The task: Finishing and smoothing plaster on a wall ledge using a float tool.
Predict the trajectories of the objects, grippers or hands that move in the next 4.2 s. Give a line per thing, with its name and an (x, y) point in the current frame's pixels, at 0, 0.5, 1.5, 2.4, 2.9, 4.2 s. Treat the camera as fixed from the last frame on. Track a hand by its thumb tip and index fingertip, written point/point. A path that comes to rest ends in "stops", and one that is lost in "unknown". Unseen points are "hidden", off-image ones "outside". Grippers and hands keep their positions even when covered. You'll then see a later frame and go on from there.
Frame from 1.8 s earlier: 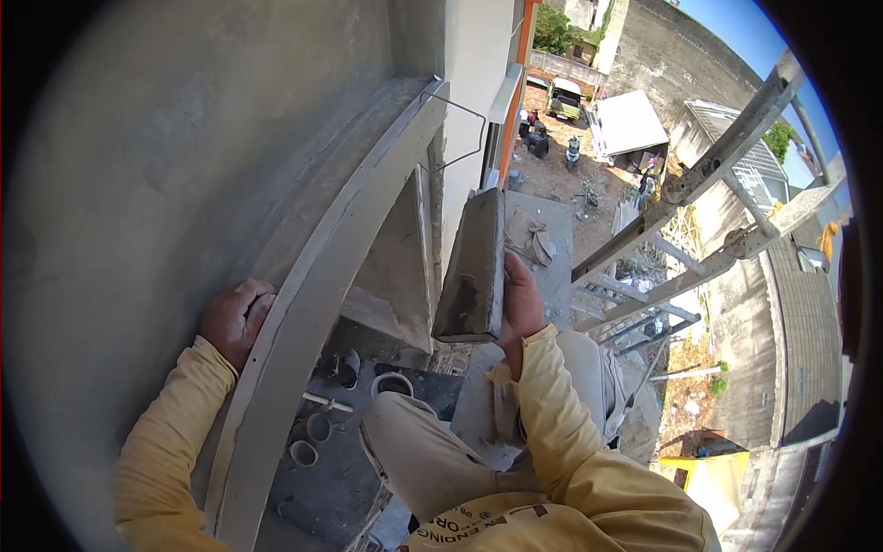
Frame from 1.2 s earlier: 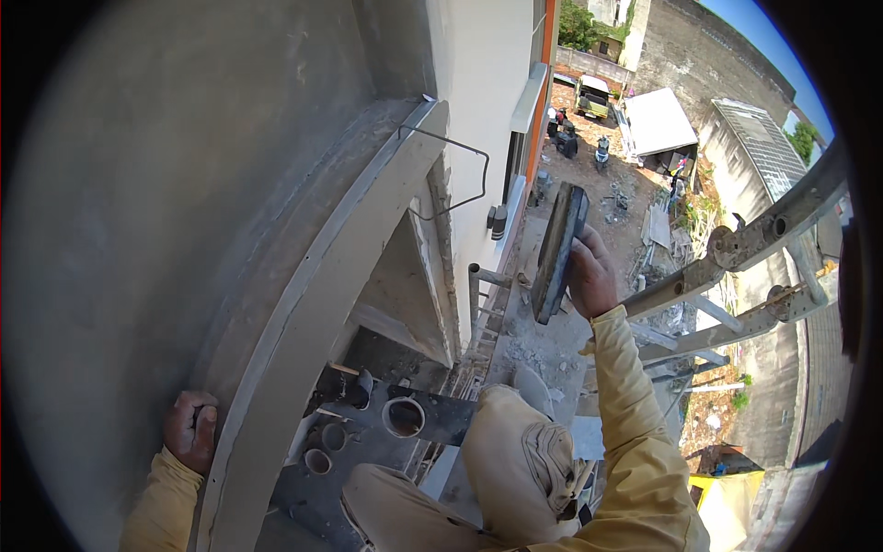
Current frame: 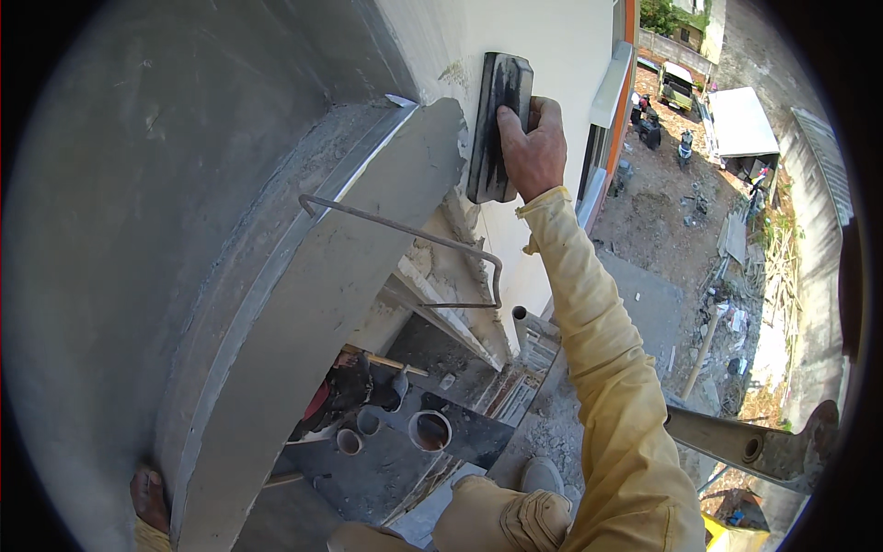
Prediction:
dark rectangular plastering float: (498, 124) (451, 173) (498, 110) (455, 209) (461, 142) (473, 125)
right hand: (503, 110)/(524, 107) (455, 169)/(476, 154) (507, 96)/(540, 86) (464, 232)/(479, 194) (470, 165)/(489, 127) (478, 122)/(509, 96)

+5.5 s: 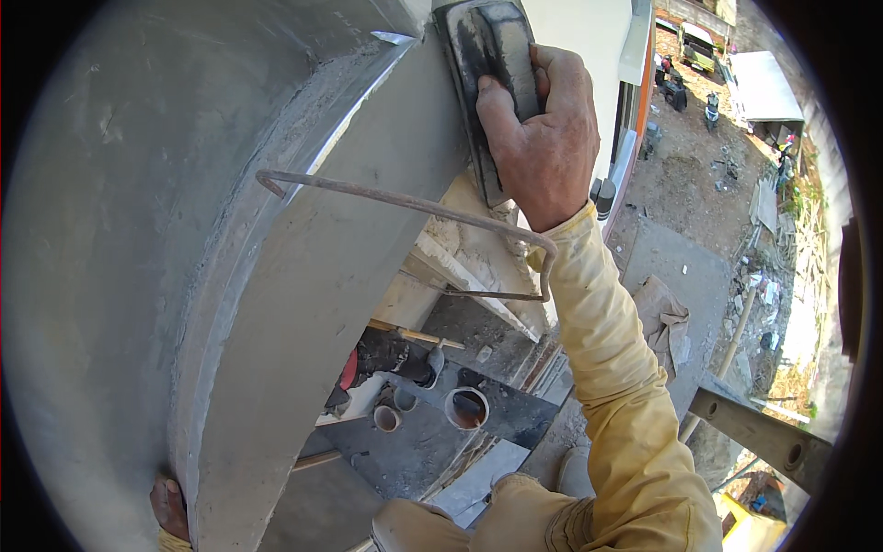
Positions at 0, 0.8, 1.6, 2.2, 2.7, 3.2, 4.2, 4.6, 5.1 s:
dark rectangular plastering float: (490, 86) (532, 132) (495, 138) (512, 72) (523, 87) (488, 74) (499, 58) (507, 82) (530, 119)
right hand: (493, 88)/(530, 56) (530, 132)/(559, 112) (501, 120)/(521, 108) (517, 84)/(543, 56) (520, 72)/(546, 54) (497, 96)/(522, 57) (504, 63)/(531, 31) (513, 77)/(537, 49) (530, 120)/(549, 95)

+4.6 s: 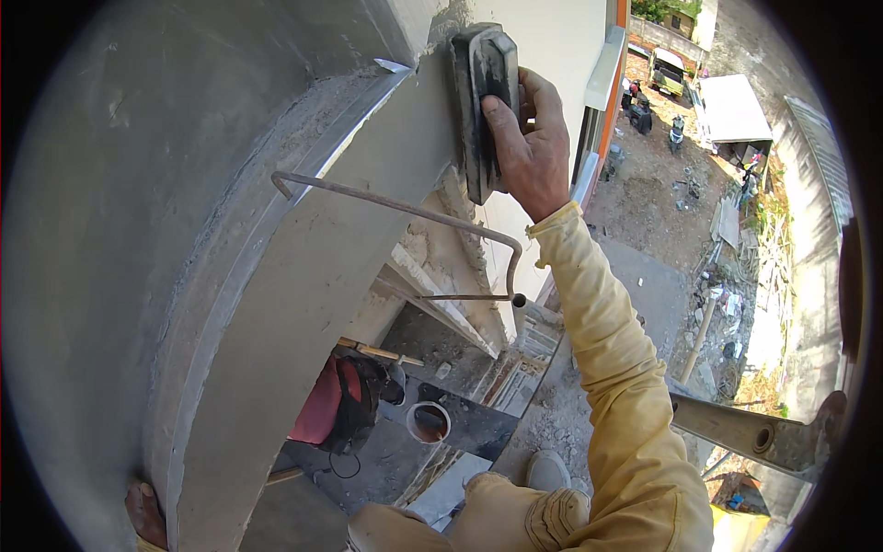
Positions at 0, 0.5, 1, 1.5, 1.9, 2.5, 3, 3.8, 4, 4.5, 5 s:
dark rectangular plastering float: (484, 108) (502, 143) (497, 160) (511, 185) (511, 120) (511, 174) (522, 258) (384, 355) (415, 245) (326, 423) (406, 286)
bent metal rod clamp: (428, 214) (428, 214) (428, 214) (428, 214) (428, 214) (428, 214) (428, 214) (428, 214) (428, 214) (435, 232) (388, 145)
left hand: (149, 489)/(155, 499) (147, 485)/(152, 495) (144, 482)/(149, 493) (142, 484)/(149, 492) (141, 486)/(149, 496) (142, 482)/(149, 495) (145, 478)/(150, 490) (233, 267)/(233, 212) (304, 212)/(313, 171) (311, 219)/(314, 205) (324, 190)/(330, 192)
right hand: (491, 104)/(514, 79) (502, 143)/(520, 121) (500, 158)/(514, 131) (506, 185)/(523, 162) (514, 109)/(533, 98) (512, 156)/(526, 143) (526, 245)/(538, 234) (399, 324)/(420, 296) (433, 206)/(454, 199) (307, 440)/(350, 409) (422, 246)/(456, 246)

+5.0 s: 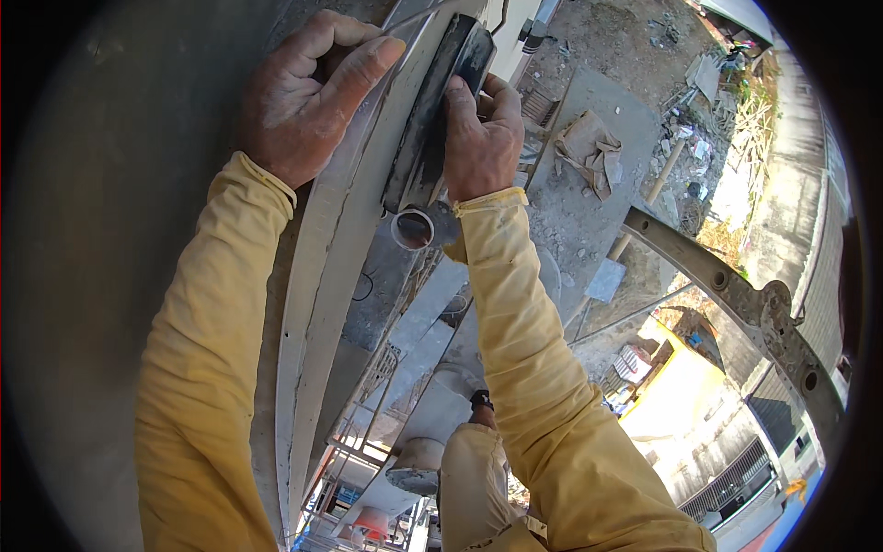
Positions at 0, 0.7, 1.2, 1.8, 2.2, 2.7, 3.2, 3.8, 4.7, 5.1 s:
dark rectangular plastering float: (437, 117) (429, 145) (357, 305) (448, 140) (460, 136) (319, 414) (397, 222) (436, 156) (504, 112) (481, 177)
bent metal rod clamp: (439, 6) (471, 1) outside (471, 2) (454, 7) (409, 27) (415, 26) (426, 19) (444, 8) (429, 19)
left hand: (395, 53)/(386, 50) (388, 71)/(386, 56) (382, 70)/(379, 55) (384, 64)/(377, 49) (389, 63)/(384, 51) (383, 57)/(390, 46) (380, 58)/(383, 46) (377, 58)/(379, 49) (384, 58)/(381, 45) (391, 57)/(388, 44)
right hand: (455, 84)/(477, 80) (448, 120)/(446, 114) (351, 325)/(380, 286) (471, 110)/(499, 113) (486, 110)/(479, 102) (335, 425)/(345, 386) (382, 253)/(427, 224) (469, 124)/(455, 138) (543, 96)/(522, 69) (507, 188)/(516, 147)

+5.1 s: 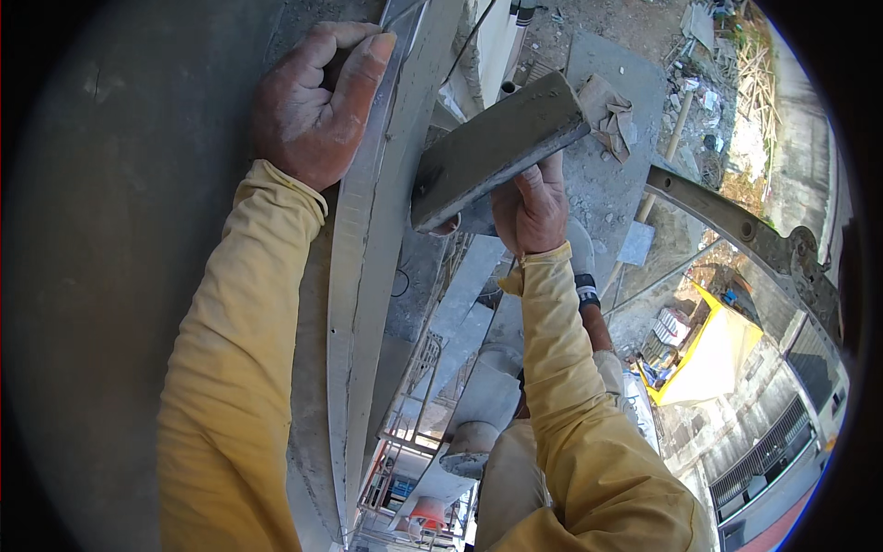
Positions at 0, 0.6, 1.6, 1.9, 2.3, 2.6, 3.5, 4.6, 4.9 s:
dark rectangular plastering float: (497, 152) (477, 205) (468, 177) (451, 117) (404, 370) (459, 202) (447, 115) (452, 92) (395, 301)
bent metal rod clamp: (415, 6) (461, 54) (460, 59) (459, 54) (455, 69) (463, 52) outside outside outside
left hand: (388, 47)/(381, 36) (389, 37)/(371, 39) (371, 38)/(358, 38) (380, 36)/(366, 41) (382, 31)/(371, 38) (368, 46)/(369, 35) (377, 48)/(369, 38) stops
right hand: (524, 159)/(526, 118) (475, 227)/(487, 197) (474, 179)/(475, 151) (466, 129)/(454, 96) (429, 366)/(404, 336) (480, 177)/(458, 156) (451, 110)/(478, 90) (465, 89)/(463, 56) (416, 317)/(400, 270)

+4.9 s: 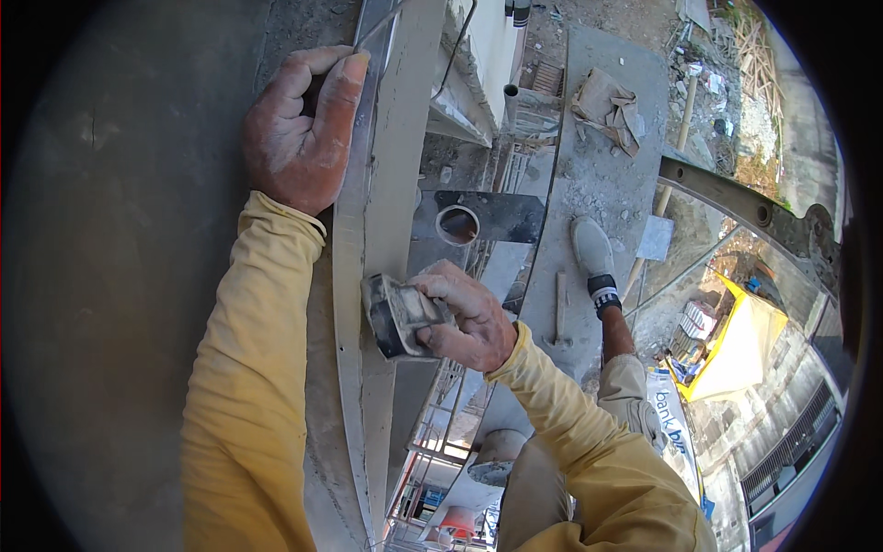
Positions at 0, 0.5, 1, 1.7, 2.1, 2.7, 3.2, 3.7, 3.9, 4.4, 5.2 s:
dark rectangular plastering float: (404, 317) (407, 257) (428, 171) (424, 184) (418, 183) (457, 118) (434, 208) (428, 144) (435, 82) (417, 214) (471, 230)
bent metal rod clamp: (402, 6) (395, 18) (385, 19) outside outside outside outside (441, 2) (453, 6) (476, 41) (454, 22)
left hand: (355, 67)/(350, 58) (359, 69)/(354, 58) (354, 67)/(349, 57) (354, 74)/(345, 63) (356, 77)/(353, 65) (355, 76)/(349, 63) (357, 82)/(348, 43) (357, 79)/(360, 41) (358, 76)/(365, 40) (358, 83)/(366, 53) (369, 61)/(378, 36)
right hand: (426, 332)/(408, 286) (413, 277)/(415, 233) (427, 177)/(460, 140) (438, 149)/(458, 146) (418, 198)/(450, 159) (481, 66)/(468, 82) (435, 183)/(458, 172) (426, 122)/(447, 99) (441, 43)/(458, 40) (433, 178)/(443, 188) (451, 163)/(488, 135)

